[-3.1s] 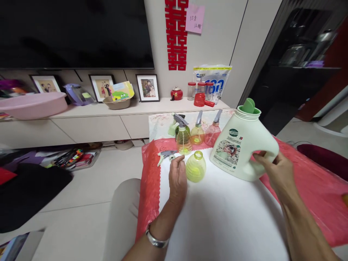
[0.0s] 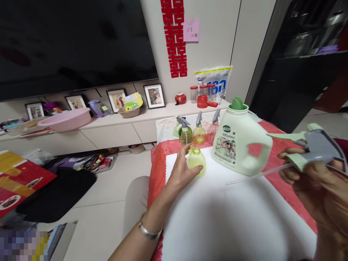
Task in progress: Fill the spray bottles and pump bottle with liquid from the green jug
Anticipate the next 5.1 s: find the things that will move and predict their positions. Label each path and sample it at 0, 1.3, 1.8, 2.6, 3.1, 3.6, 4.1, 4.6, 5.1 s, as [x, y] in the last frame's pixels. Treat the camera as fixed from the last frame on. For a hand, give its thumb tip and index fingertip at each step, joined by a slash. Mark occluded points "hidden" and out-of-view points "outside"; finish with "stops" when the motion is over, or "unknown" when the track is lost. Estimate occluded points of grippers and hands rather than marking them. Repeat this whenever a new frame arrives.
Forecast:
yellow spray bottle: [196, 162] [222, 188] [222, 186] [214, 188] [209, 188] [212, 188] [214, 191] stops
grey and pale green spray head: [310, 149] [338, 158] [238, 165] [225, 169] [218, 172] stops
left hand: [201, 167]/[192, 146] [225, 199]/[226, 170] [228, 200]/[227, 170] [217, 191]/[219, 171] [215, 181]/[216, 175] [221, 178]/[212, 177] [217, 179]/[217, 174] [215, 179]/[216, 170] [216, 185]/[212, 176]
right hand: [298, 164]/[306, 165] [298, 183]/[324, 161] [232, 175]/[230, 171] [220, 179]/[217, 173] [219, 180]/[216, 177] [219, 182]/[215, 178] [220, 178]/[208, 171] [218, 183]/[208, 173] [219, 188]/[208, 174]

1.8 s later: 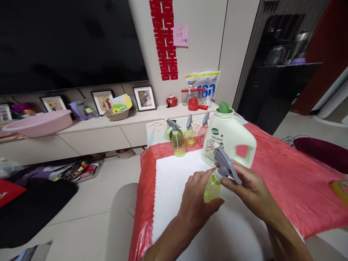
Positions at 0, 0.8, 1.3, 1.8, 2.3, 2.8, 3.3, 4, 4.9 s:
yellow spray bottle: [213, 188] [204, 190] [199, 191] [202, 191] [204, 194] [204, 195] [202, 194] stops
grey and pale green spray head: [226, 166] [213, 171] [207, 174] [206, 175] [205, 173] [207, 174] [207, 175] [211, 176] [208, 181]
left hand: [218, 202]/[216, 171] [207, 194]/[208, 173] [204, 184]/[206, 178] [210, 181]/[202, 180] [207, 182]/[207, 176] [204, 182]/[206, 173] [206, 187]/[201, 179] [205, 183]/[206, 181] [205, 183]/[208, 174]
right hand: [220, 176]/[218, 173] [209, 182]/[206, 175] [208, 183]/[205, 180] [208, 185]/[204, 181] [209, 181]/[198, 174] [208, 186]/[198, 175] [208, 191]/[198, 177] [210, 183]/[199, 173] [209, 185]/[197, 177]

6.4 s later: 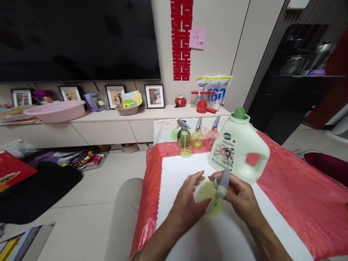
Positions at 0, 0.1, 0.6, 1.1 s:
yellow spray bottle: [209, 197] [214, 195] [225, 192] [229, 186]
grey and pale green spray head: [222, 183] [236, 178] [262, 171] [268, 162]
left hand: [213, 201]/[204, 172] [216, 203]/[203, 173] [232, 219]/[220, 184] [230, 208]/[220, 178]
right hand: [221, 189]/[216, 177] [231, 184]/[225, 174] [249, 176]/[240, 167] [242, 195]/[234, 159]

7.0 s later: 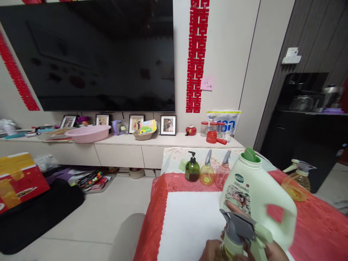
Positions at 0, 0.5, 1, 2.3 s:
ribbed yellow spray bottle: hidden hidden outside [188, 211]

